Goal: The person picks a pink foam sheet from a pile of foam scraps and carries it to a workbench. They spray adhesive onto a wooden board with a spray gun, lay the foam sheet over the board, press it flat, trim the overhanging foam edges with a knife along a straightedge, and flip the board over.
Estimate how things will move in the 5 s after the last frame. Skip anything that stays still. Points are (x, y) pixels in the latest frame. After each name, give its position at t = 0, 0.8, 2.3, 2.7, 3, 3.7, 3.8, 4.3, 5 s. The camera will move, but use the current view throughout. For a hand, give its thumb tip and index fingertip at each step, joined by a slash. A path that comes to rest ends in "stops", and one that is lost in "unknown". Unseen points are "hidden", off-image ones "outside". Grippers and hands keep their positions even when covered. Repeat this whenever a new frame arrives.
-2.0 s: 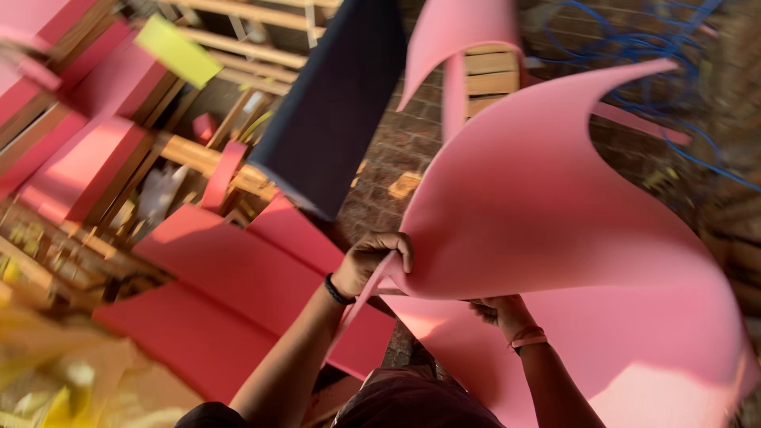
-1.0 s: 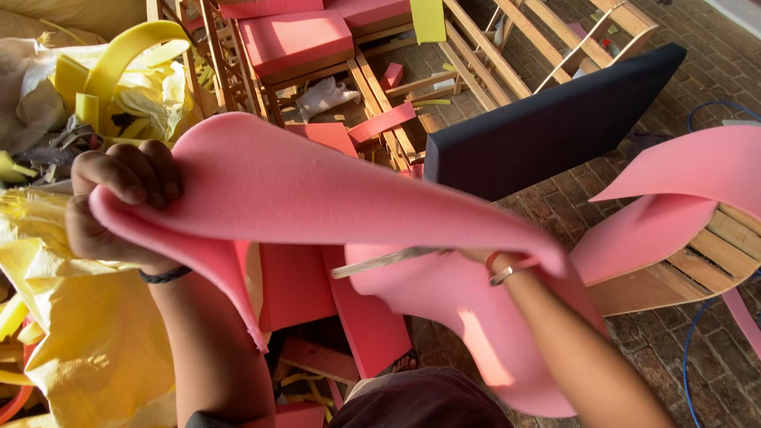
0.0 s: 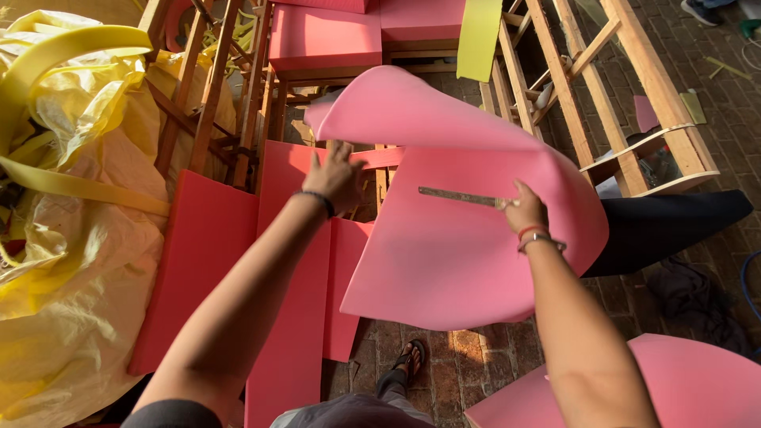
large floppy pink foam sheet: (464, 208) (481, 259) stops
long flat metal blade: (461, 196) (539, 338) outside outside outside outside outside outside outside
left hand: (355, 192)/(360, 166) (425, 334)/(430, 321) outside outside outside outside outside outside outside
right hand: (496, 201)/(515, 174) (492, 371)/(493, 362) outside outside outside outside outside outside outside

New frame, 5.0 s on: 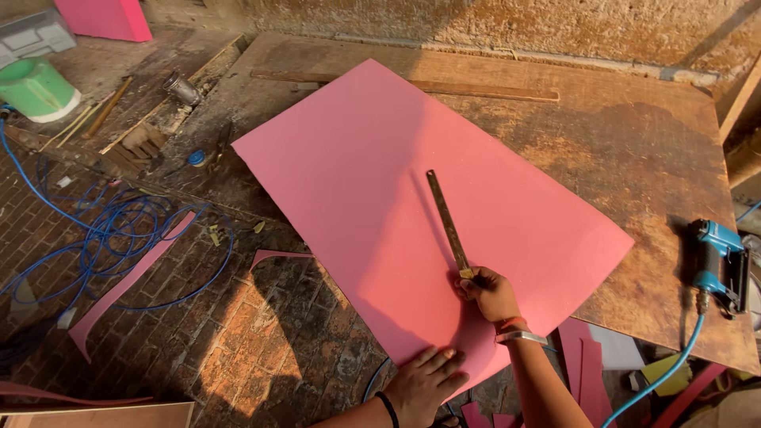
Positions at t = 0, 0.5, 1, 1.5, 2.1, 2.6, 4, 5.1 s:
long flat metal blade: (448, 222) (362, 249) (249, 296) (221, 290) (251, 286) (310, 309) (474, 396) outside
wooden board topped with pink foam: (428, 226) (400, 227) (326, 253) (338, 240) (362, 247) (399, 244) stops
wide pink foam strip: hidden hidden hidden hidden hidden (323, 335) (397, 391) outside
left hand: (452, 409)/(463, 372) (295, 352)/(325, 342) (258, 311)/(261, 309) (268, 309)/(270, 310) (259, 319)/(259, 318) (267, 340)/(265, 337) (375, 396)/(375, 396) outside
right hand: (461, 280)/(458, 275) (380, 315)/(378, 309) (303, 311)/(303, 300) (253, 274)/(248, 269) (270, 277)/(269, 273) (344, 307)/(338, 301) (493, 397)/(481, 386) outside

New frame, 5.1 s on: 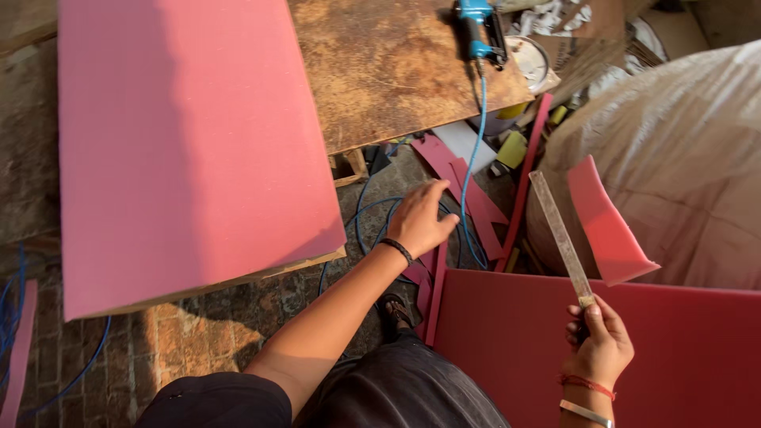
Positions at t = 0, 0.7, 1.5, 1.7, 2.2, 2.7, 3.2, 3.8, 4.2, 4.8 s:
long flat metal blade: (561, 238) (329, 143) (205, 148) (175, 150) (110, 150) outside outside outside outside (46, 240)
wooden board topped with pink foam: (190, 131) (173, 137) (242, 113) (245, 111) (247, 115) (249, 108) stops
left hand: (450, 221)/(439, 181) (263, 262)/(244, 215) (179, 257)/(151, 213) (149, 252)/(142, 207) (103, 248)/(83, 205) (2, 261)/(18, 259) (25, 252)/(41, 252) (31, 250)/(43, 252) (35, 263)/(47, 262) (47, 279)/(52, 278)
right hand: (593, 305)/(592, 295) (394, 182)/(386, 176) (253, 205)/(251, 204) (226, 206)/(223, 206) (175, 160)/(173, 167) outside outside outside outside (39, 230)/(51, 226)

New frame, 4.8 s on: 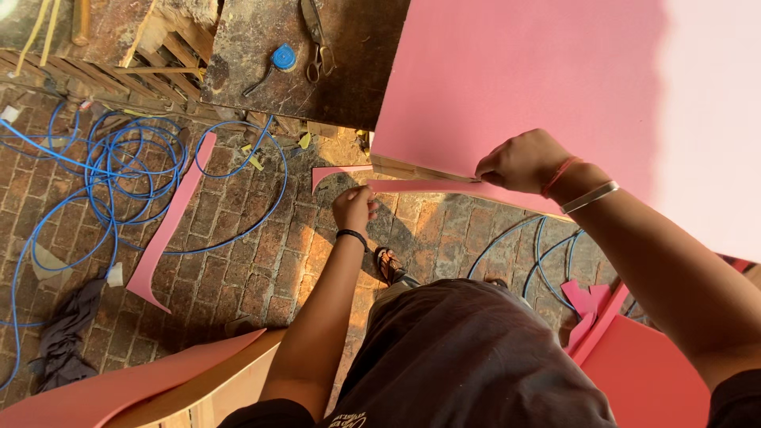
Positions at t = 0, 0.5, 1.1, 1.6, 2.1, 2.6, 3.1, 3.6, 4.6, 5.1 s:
long flat metal blade: (478, 180) (539, 182) (647, 200) (708, 230) outside outside (671, 134) (651, 158) (609, 189) (558, 135)
wooden board topped with pink foam: (577, 89) (577, 89) (577, 89) (555, 90) (532, 92) (524, 101) (531, 99) (551, 114) (598, 100) (612, 92)
narrow pink foam strip: (422, 187) (588, 252) (588, 252) (588, 252) (588, 252) (588, 252) hidden hidden hidden hidden
left hand: (369, 190)/(371, 190) (399, 210)/(395, 204) (495, 207)/(496, 205) (571, 211)/(562, 191) (632, 245)/(633, 221) (618, 234)/(622, 217) (577, 187)/(508, 169) (558, 182)/(503, 143) (533, 192)/(529, 198) (475, 161)/(457, 156)
right hand: (488, 170)/(483, 165) (570, 170)/(558, 164) (719, 203)/(706, 195) outside/(746, 229) outside outside (747, 164)/(737, 165) (714, 203)/(703, 204) (676, 228)/(670, 216) (602, 191)/(600, 175)

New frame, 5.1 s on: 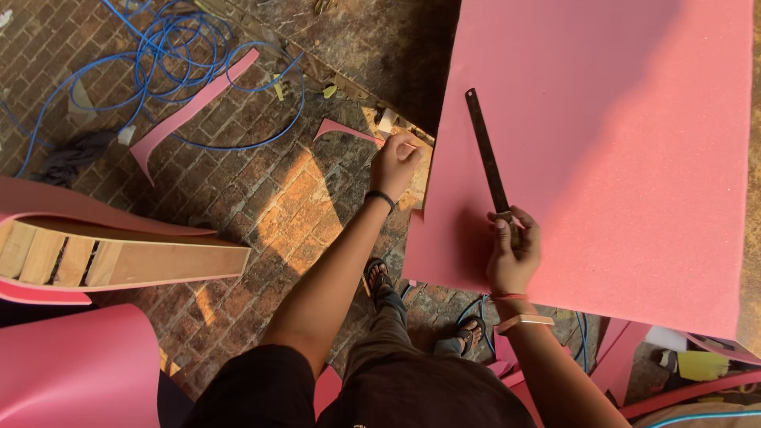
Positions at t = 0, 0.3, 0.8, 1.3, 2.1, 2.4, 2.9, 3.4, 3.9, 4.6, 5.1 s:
long flat metal blade: (487, 152) (441, 187) (424, 218) (432, 251) (489, 282) (493, 299) (653, 166) (622, 174) (454, 176) (446, 211) (459, 220)
wooden board topped with pink foam: (589, 149) (585, 142) (585, 142) (585, 142) (585, 142) (585, 142) (573, 163) (576, 148) (548, 129) stops
pointed pink foam corner offcut: hidden (422, 250) (440, 249) (444, 259) (420, 267) (422, 268) (465, 286) (465, 286) (465, 286) (430, 219) (432, 240)
left hand: (421, 153)/(411, 143) (415, 227)/(405, 222) (424, 233)/(418, 232) (417, 235)/(413, 233) (392, 256)/(388, 255) (392, 260)/(388, 257) (448, 242)/(433, 236) (412, 209)/(408, 204) (397, 202)/(387, 195) (437, 224)/(427, 219) (428, 242)/(421, 243)
right hand: (504, 222)/(511, 208) (503, 213)/(501, 197) (449, 214)/(454, 215) (442, 238)/(434, 240) (515, 280)/(496, 277) (518, 295)/(501, 289) (674, 252)/(672, 247) (630, 262)/(631, 256) (526, 216)/(524, 203) (502, 206)/(491, 202) (515, 211)/(494, 202)

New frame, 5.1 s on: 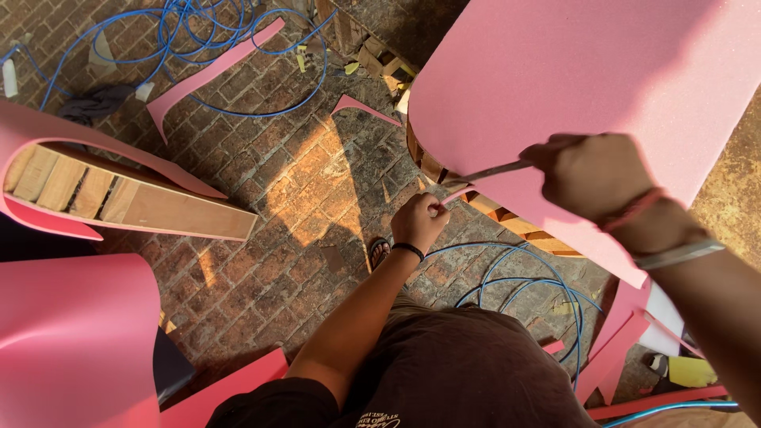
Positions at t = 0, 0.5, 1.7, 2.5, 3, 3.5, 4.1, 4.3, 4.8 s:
long flat metal blade: (487, 172) (550, 201) (549, 213) (457, 163) (482, 170) (509, 166) (504, 194) (531, 190) (555, 194)
wooden board topped with pink foam: (583, 89) (583, 89) (572, 124) (525, 86) (537, 68) stops
pointed pink foam corner offcut: (455, 195) (447, 236) (428, 158) (428, 158) (428, 158) hidden hidden hidden hidden
thin curved pink foam trimming: hidden hidden (521, 207) (521, 207) (455, 166) (447, 172) (469, 196) (460, 199) (468, 208)
left hand: (444, 209)/(437, 210) (424, 196)/(420, 200) (478, 190)/(468, 182) (415, 127)/(417, 140) (474, 179)/(465, 177) (462, 183)/(464, 191) (425, 186)/(434, 186) (418, 187)/(428, 188) (421, 195)/(425, 199)
right hand: (546, 164)/(525, 156) (605, 209)/(577, 198) (624, 257)/(618, 246) (512, 212)/(507, 206) (557, 200)/(549, 185) (578, 165)/(569, 160) (527, 189)/(514, 181) (582, 184)/(556, 176) (595, 178)/(573, 179)

